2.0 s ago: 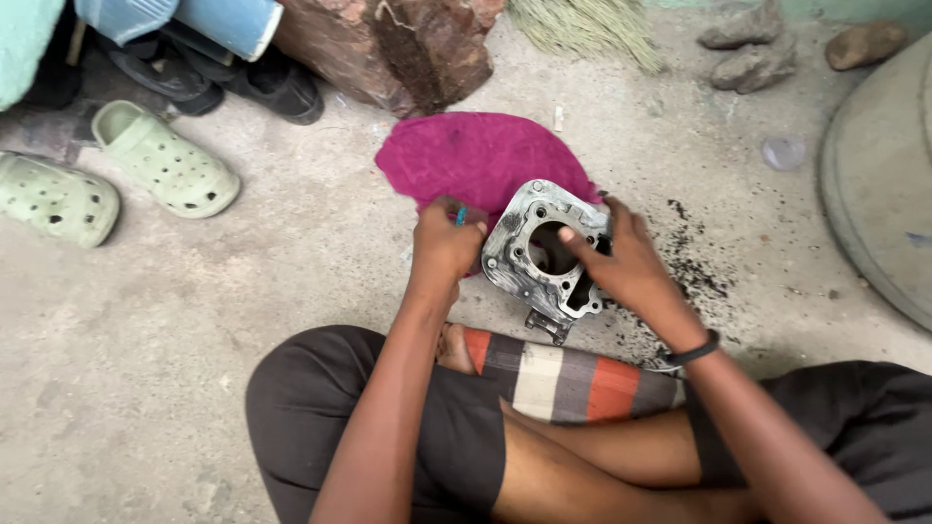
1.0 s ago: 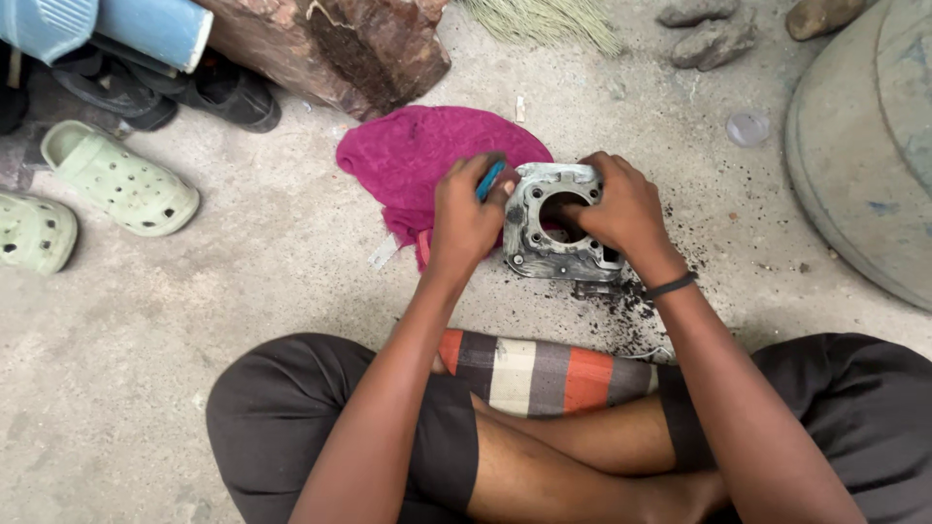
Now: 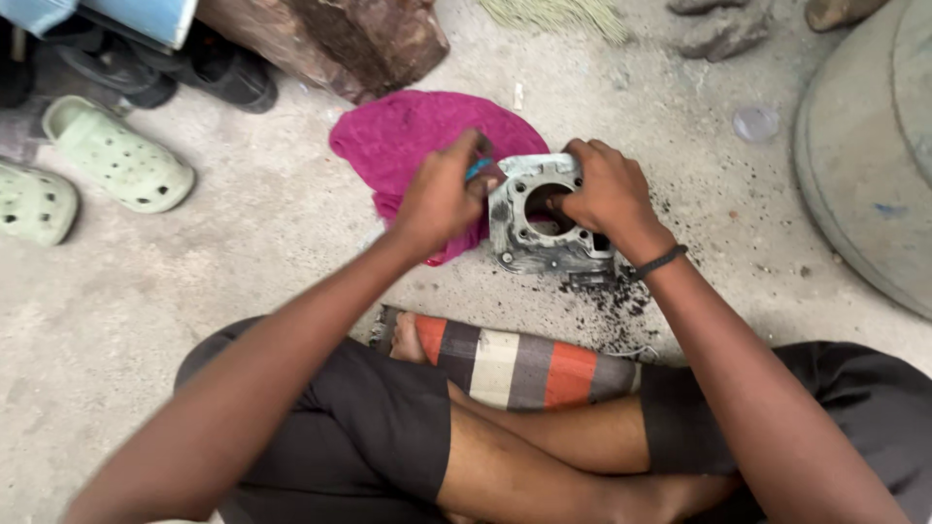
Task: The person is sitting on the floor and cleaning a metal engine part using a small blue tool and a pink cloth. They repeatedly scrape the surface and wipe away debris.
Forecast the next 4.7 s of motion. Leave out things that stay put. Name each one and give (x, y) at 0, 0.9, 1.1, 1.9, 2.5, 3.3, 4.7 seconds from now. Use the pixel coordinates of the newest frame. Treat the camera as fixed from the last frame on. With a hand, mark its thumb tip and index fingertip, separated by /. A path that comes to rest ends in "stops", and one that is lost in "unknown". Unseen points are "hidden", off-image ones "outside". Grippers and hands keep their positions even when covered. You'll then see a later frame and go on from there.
small blue tool with sandpaper: (481, 170) (473, 186) (485, 206) (467, 186) (480, 207) hidden hidden
left hand: (490, 182)/(485, 154) (478, 197)/(489, 192) (496, 217)/(502, 198) (474, 187)/(484, 180) (469, 212)/(480, 199) (458, 213)/(484, 215) (469, 219)/(481, 212)
right hand: (554, 205)/(569, 159) (553, 199)/(560, 153) (550, 202)/(559, 155) (546, 204)/(555, 158) (545, 205)/(555, 156) (539, 214)/(548, 165) (542, 214)/(548, 168)

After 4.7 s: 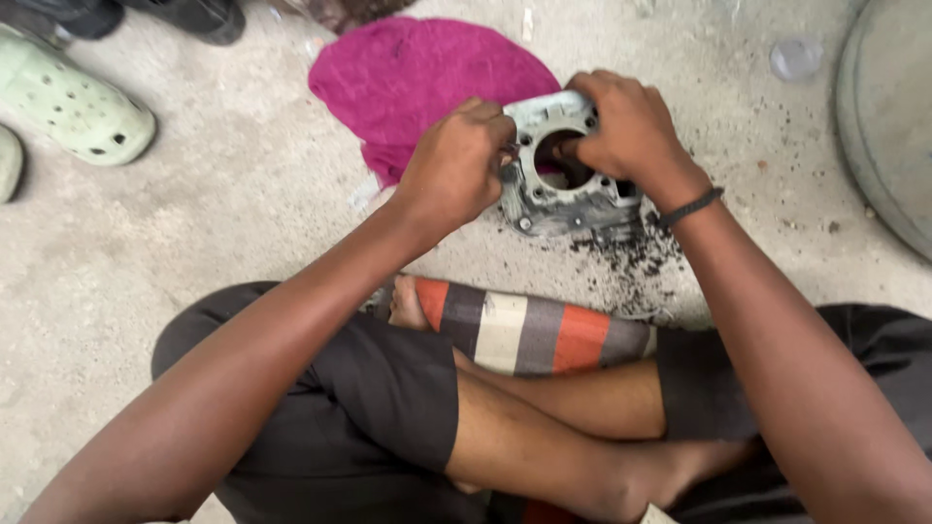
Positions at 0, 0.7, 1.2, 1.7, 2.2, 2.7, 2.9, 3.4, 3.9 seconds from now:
left hand: (482, 160)/(496, 152) (479, 146)/(496, 131) (467, 146)/(476, 131) (459, 139)/(482, 139) (468, 162)/(492, 155) (487, 164)/(497, 159) (468, 168)/(495, 157) (485, 179)/(505, 163) (477, 171)/(498, 160)

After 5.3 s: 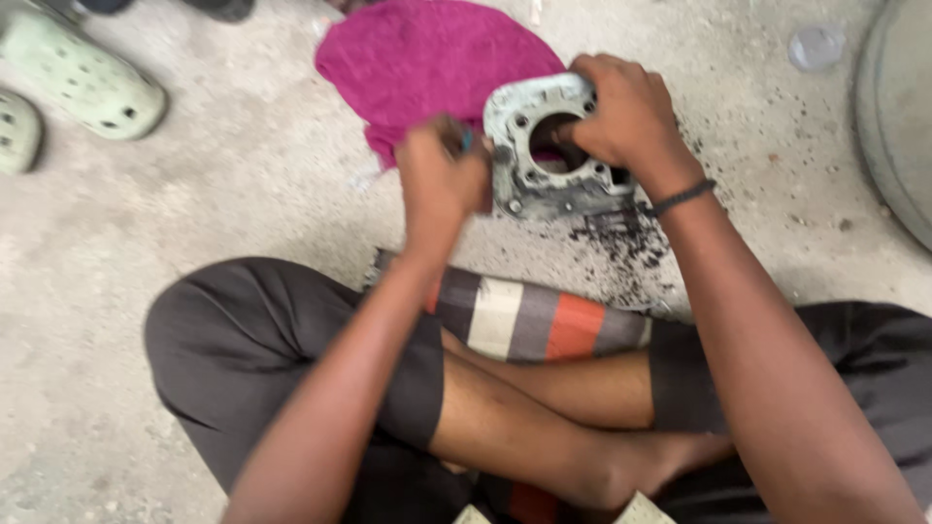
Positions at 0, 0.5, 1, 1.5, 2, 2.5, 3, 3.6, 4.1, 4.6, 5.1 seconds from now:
small blue tool with sandpaper: (467, 143) (468, 142) (473, 157) (471, 176) (469, 155) (478, 136) (462, 157) (481, 130) (471, 129) (463, 141) (411, 132)
left hand: (484, 138)/(470, 143) (484, 135)/(472, 146) (491, 148)/(476, 160) (485, 170)/(472, 181) (487, 160)/(479, 156) (494, 135)/(489, 133) (482, 158)/(462, 157) (492, 125)/(485, 119) (491, 121)/(481, 115) (486, 137)/(473, 149) (427, 127)/(422, 132)
right hand: (558, 129)/(573, 68) (556, 134)/(571, 77) (557, 131)/(568, 72) (556, 138)/(566, 78) (558, 141)/(563, 82) stops

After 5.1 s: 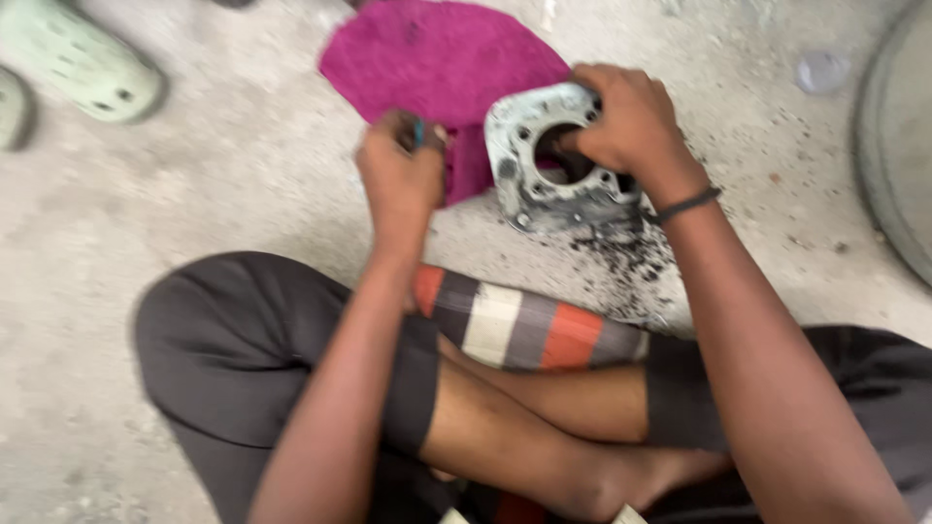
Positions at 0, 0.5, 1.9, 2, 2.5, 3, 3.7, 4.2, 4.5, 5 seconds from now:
metal engine cylinder block: (562, 160) (560, 162) (560, 158) (555, 159) (554, 158) (558, 154) (549, 149) (546, 145) (550, 155) (538, 160)
small blue tool with sandpaper: (421, 135) (454, 126) (463, 127) (456, 146) (454, 126) (456, 118) (452, 116) (451, 114) (449, 111) (447, 155)
left hand: (437, 131)/(432, 136) (475, 117)/(467, 131) (479, 109)/(469, 135) (472, 129)/(464, 150) (472, 114)/(459, 143) (473, 104)/(463, 124) (470, 101)/(460, 126) (468, 96)/(466, 125) (466, 96)/(460, 124) (467, 119)/(457, 134)
right hand: (564, 144)/(572, 86) (554, 145)/(564, 86) (559, 144)/(572, 81) (557, 142)/(569, 80) (556, 147)/(565, 83) (555, 145)/(564, 84) (549, 139)/(557, 78) (552, 136)/(557, 72) (543, 141)/(557, 76) (544, 143)/(554, 77)

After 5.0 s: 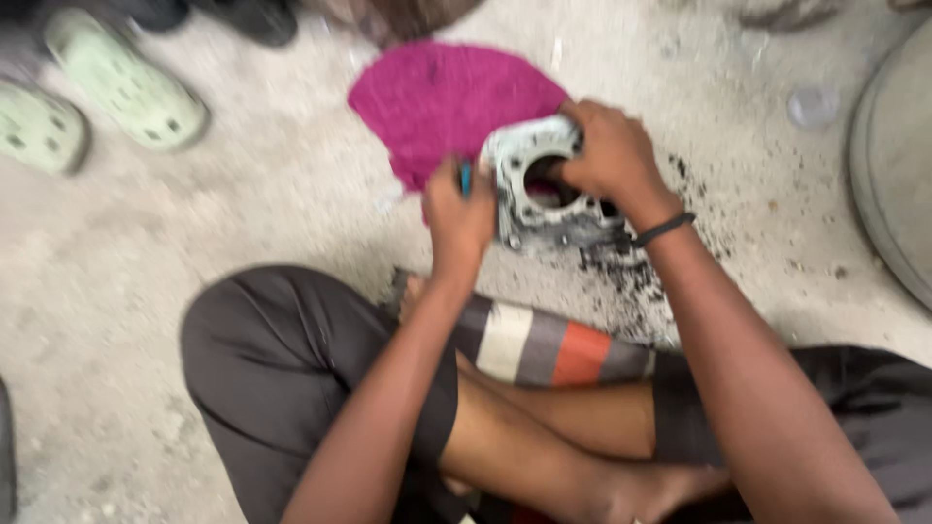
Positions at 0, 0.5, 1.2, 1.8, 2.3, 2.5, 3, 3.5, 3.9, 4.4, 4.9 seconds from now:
metal engine cylinder block: (549, 186) (550, 182) (550, 177) (545, 171) (548, 172) (546, 170) (546, 174) (543, 165) (541, 170) (538, 183) (537, 175)
small blue tool with sandpaper: (466, 179) (445, 154) (456, 128) (477, 106) (477, 127) (477, 136) (469, 195) (466, 192) (464, 215) (465, 206) (467, 189)
left hand: (486, 147)/(476, 161) (458, 132)/(457, 159) (472, 107)/(468, 130) (506, 99)/(491, 106) (430, 169)/(420, 154) (504, 143)/(485, 126) (496, 177)/(478, 189) (487, 183)/(469, 208) (486, 196)/(470, 218) (488, 194)/(472, 207) (486, 182)/(470, 199)
right hand: (555, 171)/(565, 112) (553, 169)/(563, 114) (562, 154)/(564, 94) (558, 160)/(567, 104) (567, 149)/(570, 95) (564, 152)/(568, 98) (556, 158)/(566, 97) (548, 153)/(559, 98) (551, 152)/(563, 95) (545, 168)/(552, 110) (542, 164)/(547, 106)

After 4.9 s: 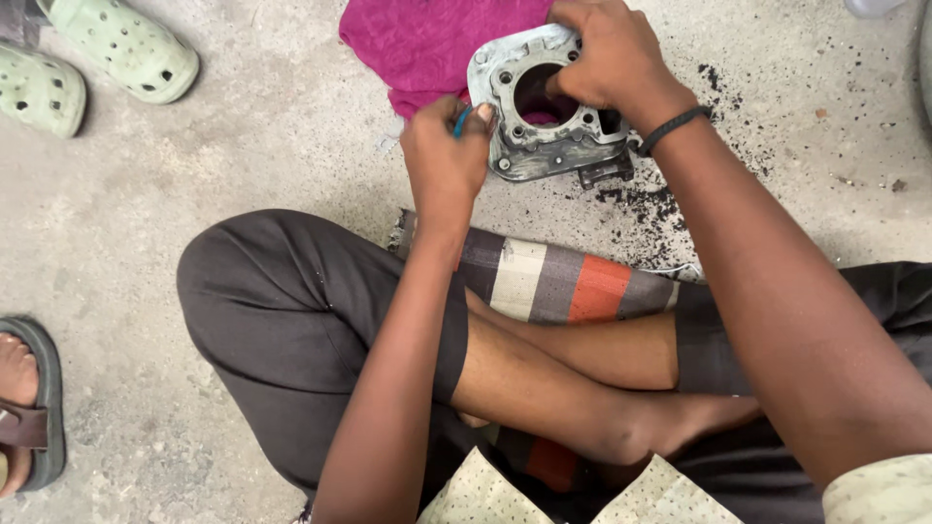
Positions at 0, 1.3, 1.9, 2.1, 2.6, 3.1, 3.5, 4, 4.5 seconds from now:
small blue tool with sandpaper: (463, 122) (471, 155) (464, 122) (473, 145) (465, 114) hidden hidden hidden hidden
left hand: (482, 112)/(467, 133) (487, 136)/(478, 147) (484, 107)/(477, 125) (486, 120)/(476, 137) (476, 97)/(469, 112) (479, 94)/(472, 111) (475, 114)/(472, 125) stops

